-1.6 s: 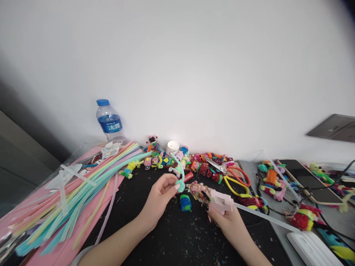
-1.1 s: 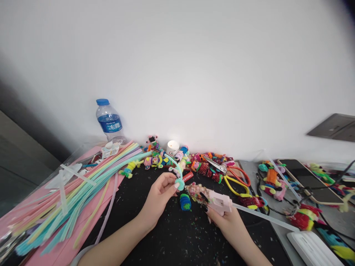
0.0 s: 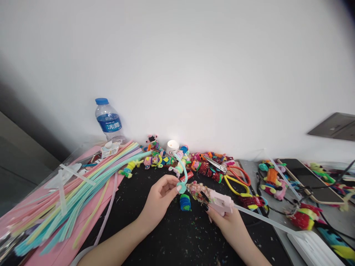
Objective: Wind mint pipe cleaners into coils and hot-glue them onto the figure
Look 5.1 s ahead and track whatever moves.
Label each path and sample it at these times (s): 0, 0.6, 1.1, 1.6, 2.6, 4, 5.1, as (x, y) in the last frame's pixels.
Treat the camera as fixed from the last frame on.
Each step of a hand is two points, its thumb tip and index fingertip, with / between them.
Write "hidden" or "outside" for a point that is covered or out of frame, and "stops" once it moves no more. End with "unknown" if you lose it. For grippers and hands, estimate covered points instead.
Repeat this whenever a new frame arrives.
right hand: (207, 205)/(207, 213) (206, 207)/(208, 217) (206, 208)/(209, 218) (206, 206)/(206, 216) (207, 207)/(204, 212) (207, 205)/(209, 216) (209, 203)/(207, 202)

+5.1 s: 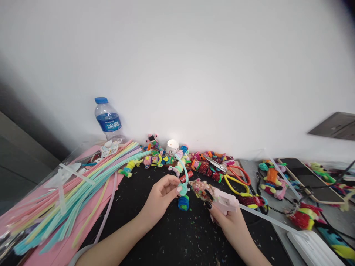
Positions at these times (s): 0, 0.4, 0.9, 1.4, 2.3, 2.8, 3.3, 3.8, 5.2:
mint pipe cleaner coil: (183, 188) (184, 189) (179, 184) (178, 182) (196, 212) (194, 209) (193, 205) (192, 204) (191, 201)
pink hot glue gun: (217, 197) (219, 196) (216, 192) (204, 196) stops
left hand: (181, 187)/(181, 186) (182, 188)/(181, 187) (178, 183)/(178, 180) (177, 182)/(176, 179) (191, 209)/(195, 212) (195, 208)/(192, 205) (192, 202)/(190, 201) (191, 201)/(190, 199) (190, 199)/(187, 196)
right hand: (209, 203)/(207, 202) (209, 202)/(207, 199) (212, 197)/(210, 192) (216, 209)/(209, 194) (214, 204)/(213, 210) (215, 202)/(213, 208) (212, 204)/(211, 212) (209, 206)/(209, 215) (202, 214)/(199, 217)

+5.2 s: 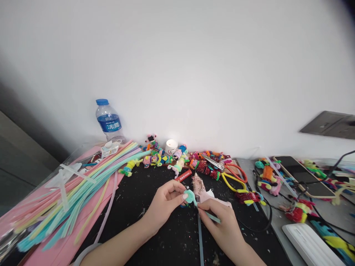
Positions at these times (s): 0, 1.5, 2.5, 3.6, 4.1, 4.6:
mint pipe cleaner coil: (189, 197) (193, 201) (193, 202) (193, 202) (195, 200) (197, 197)
left hand: (188, 195)/(186, 192) (192, 201)/(187, 194) (193, 207)/(187, 198) stops

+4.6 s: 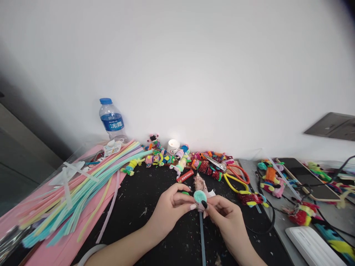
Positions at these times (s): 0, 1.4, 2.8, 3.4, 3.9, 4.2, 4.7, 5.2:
left hand: (194, 206)/(189, 193) (190, 200)/(189, 191) (192, 204)/(190, 203) (193, 203)/(197, 203) (191, 203)/(196, 205) (190, 204)/(194, 208) (191, 201)/(191, 196) (191, 201)/(190, 190)

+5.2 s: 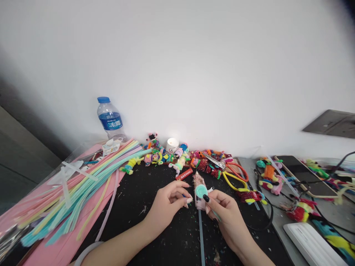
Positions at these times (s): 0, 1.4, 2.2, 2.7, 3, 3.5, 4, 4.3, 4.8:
left hand: (190, 199)/(189, 188) (185, 186)/(182, 183) (178, 181)/(181, 180) (187, 193)/(182, 184) (188, 194)/(183, 188) (187, 190)/(184, 181) (183, 187)/(181, 180) (182, 186)/(180, 180) (186, 188)/(184, 184)

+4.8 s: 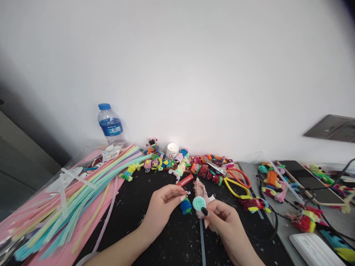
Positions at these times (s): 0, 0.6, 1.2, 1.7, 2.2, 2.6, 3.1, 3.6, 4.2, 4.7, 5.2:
mint pipe cleaner coil: (199, 204) (200, 205) (200, 205) (199, 206) (198, 206) (200, 203) (196, 212) (198, 204) (198, 206) (200, 202) (202, 196)
blue and green pipe cleaner figure: (186, 206) (186, 206) (186, 206) (186, 206) (186, 206) (188, 207) (190, 208) (193, 209) (192, 210) (191, 206) (188, 198)
left hand: (186, 196)/(185, 192) (184, 195)/(183, 197) (183, 192)/(182, 195) (178, 186)/(178, 206) (187, 203)/(189, 194) (181, 213)/(194, 205) (189, 213)/(194, 204) (193, 217)/(192, 199) (192, 217)/(191, 216) (190, 214)/(187, 207) (190, 206)/(189, 193)
right hand: (202, 207)/(203, 217) (203, 208)/(204, 218) (203, 207)/(204, 218) (202, 208)/(203, 218) (199, 212)/(203, 219) (202, 210)/(204, 219) (198, 213)/(203, 224) (208, 213)/(203, 215) (206, 216)/(198, 215) (209, 212)/(204, 214) (211, 203)/(205, 201)

